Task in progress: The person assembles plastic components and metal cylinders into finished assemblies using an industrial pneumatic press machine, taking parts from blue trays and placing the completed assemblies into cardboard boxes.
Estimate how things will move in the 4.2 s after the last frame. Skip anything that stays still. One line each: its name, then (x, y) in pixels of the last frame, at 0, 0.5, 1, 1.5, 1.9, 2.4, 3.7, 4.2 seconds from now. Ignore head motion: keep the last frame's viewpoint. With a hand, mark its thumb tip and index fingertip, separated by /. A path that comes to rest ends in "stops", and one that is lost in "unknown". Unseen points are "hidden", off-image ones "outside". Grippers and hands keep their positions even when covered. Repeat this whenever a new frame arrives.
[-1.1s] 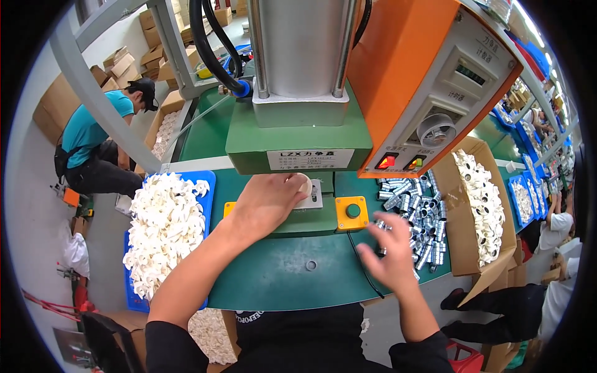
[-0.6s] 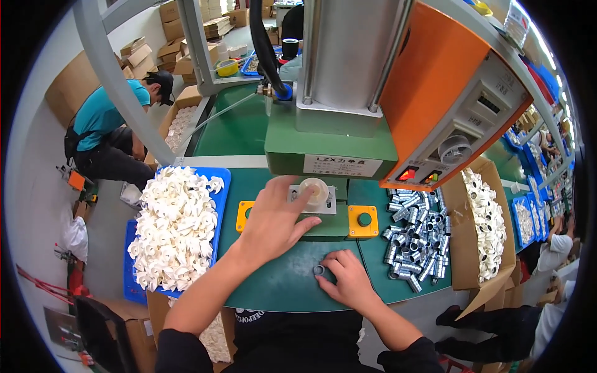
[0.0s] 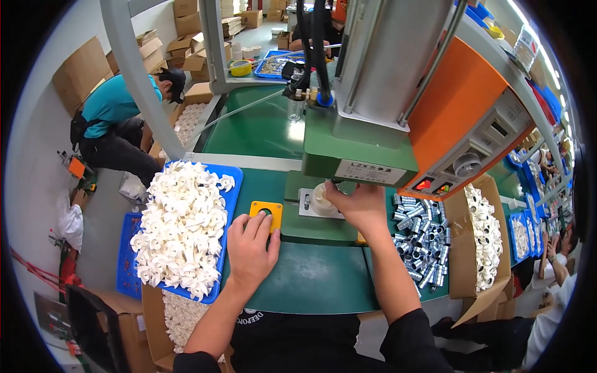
small metal ring: (327, 257) (329, 241) (315, 275) (315, 275) (315, 275) (315, 275) (321, 272) (328, 193)
white plastic component: (322, 194) (322, 194) (322, 194) (322, 194) (322, 194) (348, 198) hidden hidden
white plastic component: hidden hidden hidden hidden (227, 183) (240, 176) (326, 195) (326, 195)
left hand: (274, 233)/(269, 218) (276, 236)/(269, 217) (280, 240)/(269, 215) (236, 195)/(239, 183) (224, 188)/(226, 177) (239, 186)/(243, 171) (290, 230)/(292, 206) (274, 243)/(274, 222)
right hand: (327, 185)/(340, 170) (326, 249)/(337, 234) (358, 244)/(371, 228) (366, 231)/(373, 226) (352, 216)/(363, 195) (340, 203)/(349, 185) (317, 279)/(321, 266) (329, 191)/(328, 181)

